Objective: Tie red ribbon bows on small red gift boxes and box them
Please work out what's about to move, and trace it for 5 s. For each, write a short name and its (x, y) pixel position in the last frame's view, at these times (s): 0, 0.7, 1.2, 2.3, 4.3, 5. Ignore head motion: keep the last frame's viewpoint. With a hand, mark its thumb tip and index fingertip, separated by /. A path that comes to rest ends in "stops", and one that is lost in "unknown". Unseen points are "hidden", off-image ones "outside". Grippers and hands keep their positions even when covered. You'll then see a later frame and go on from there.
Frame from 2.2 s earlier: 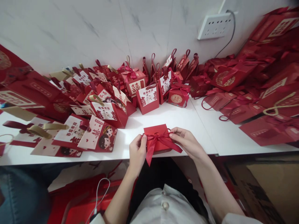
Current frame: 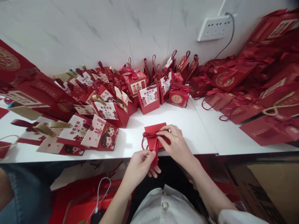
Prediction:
left hand: (159, 148)/(156, 161) (157, 150)/(156, 162) (146, 149)/(142, 157) (144, 130)/(144, 136) (154, 138)/(152, 136) (156, 133)/(157, 133)
right hand: (160, 136)/(157, 133) (173, 142)/(178, 149) (179, 140)/(180, 145) (166, 131)/(169, 135) (146, 156)/(152, 161) (175, 143)/(174, 152)

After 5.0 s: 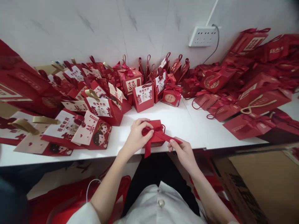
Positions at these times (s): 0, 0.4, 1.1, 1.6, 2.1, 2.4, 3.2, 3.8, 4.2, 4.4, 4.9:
left hand: (151, 130)/(152, 130) (152, 130)/(152, 130) (142, 127)/(140, 134) (139, 128)/(139, 136) (137, 130)/(138, 136) (137, 125)/(136, 124) (149, 129)/(148, 124) (152, 130)/(146, 126) (152, 131)/(146, 126) (152, 131)/(146, 126) (146, 127)/(147, 125)
right hand: (169, 139)/(168, 148) (175, 142)/(172, 151) (158, 123)/(166, 133) (161, 127)/(163, 132) (164, 127)/(165, 132) (160, 138)/(163, 133) (142, 142)/(141, 145) (167, 146)/(166, 137) (172, 139)/(175, 149) (175, 142)/(179, 151) (173, 128)/(170, 124)

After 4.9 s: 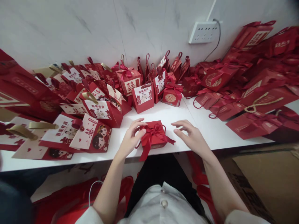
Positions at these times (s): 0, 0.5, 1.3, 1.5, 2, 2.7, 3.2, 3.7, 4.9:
left hand: (146, 129)/(148, 126) (144, 131)/(142, 134) (141, 130)/(140, 138) (142, 130)/(140, 138) (145, 135)/(143, 135) (147, 134)/(142, 140) (146, 134)/(142, 141) (146, 132)/(141, 139) (154, 130)/(154, 131)
right hand: (175, 129)/(171, 125) (160, 129)/(165, 133) (163, 128)/(165, 133) (162, 128)/(165, 133) (167, 138)/(168, 141) (144, 154)/(148, 143) (149, 149)/(146, 146) (160, 154)/(155, 155) (175, 127)/(173, 132)

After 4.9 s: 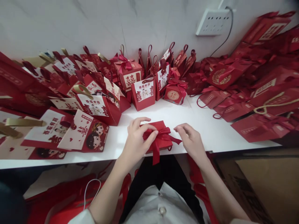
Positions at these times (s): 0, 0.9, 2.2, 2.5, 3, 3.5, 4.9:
left hand: (154, 131)/(155, 132) (158, 131)/(156, 135) (154, 132)/(155, 134) (157, 135)/(159, 137) (142, 137)/(139, 145) (143, 134)/(143, 137) (143, 132)/(141, 139)
right hand: (178, 127)/(176, 133) (167, 133)/(167, 126) (162, 126)/(165, 133) (164, 127)/(165, 130) (161, 126)/(167, 133) (163, 124)/(168, 134) (164, 128)/(168, 136)

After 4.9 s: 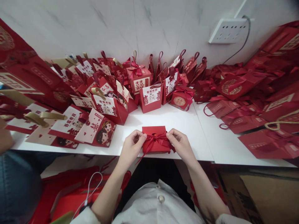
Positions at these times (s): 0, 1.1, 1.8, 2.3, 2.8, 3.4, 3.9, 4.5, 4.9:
left hand: (146, 133)/(144, 140) (146, 137)/(144, 139) (163, 149)/(163, 150) (162, 149)/(163, 149) (162, 149)/(163, 149) (161, 149)/(162, 148) (162, 151)/(162, 146) (147, 139)/(148, 138) (144, 135)/(143, 137)
right hand: (166, 132)/(170, 141) (162, 141)/(160, 131) (161, 151)/(164, 130) (160, 151)/(163, 131) (160, 151)/(162, 132) (160, 152)/(162, 132) (160, 154)/(162, 132) (159, 156)/(162, 132) (158, 156)/(162, 131)

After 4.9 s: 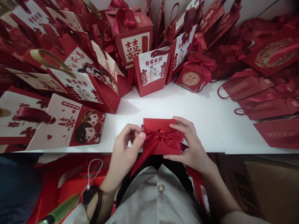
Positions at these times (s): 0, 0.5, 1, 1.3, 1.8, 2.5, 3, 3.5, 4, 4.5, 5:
small red gift box with ribbon bow: (162, 136) (162, 135) (162, 134) (163, 136) (160, 135) (257, 147) (231, 173) (229, 179) (232, 183) (231, 181) (247, 169)
left hand: (143, 131)/(142, 133) (167, 153)/(171, 149) (166, 154)/(172, 148) (151, 138)/(152, 138) (135, 130)/(133, 141) (163, 145)/(156, 150) (177, 174)/(177, 144) outside outside (183, 157)/(177, 166) (211, 167)/(212, 134)
right hand: (163, 157)/(169, 126) (164, 154)/(170, 126) (165, 153)/(171, 125) (164, 156)/(169, 125) (164, 153)/(169, 123) outside/(258, 145) unknown

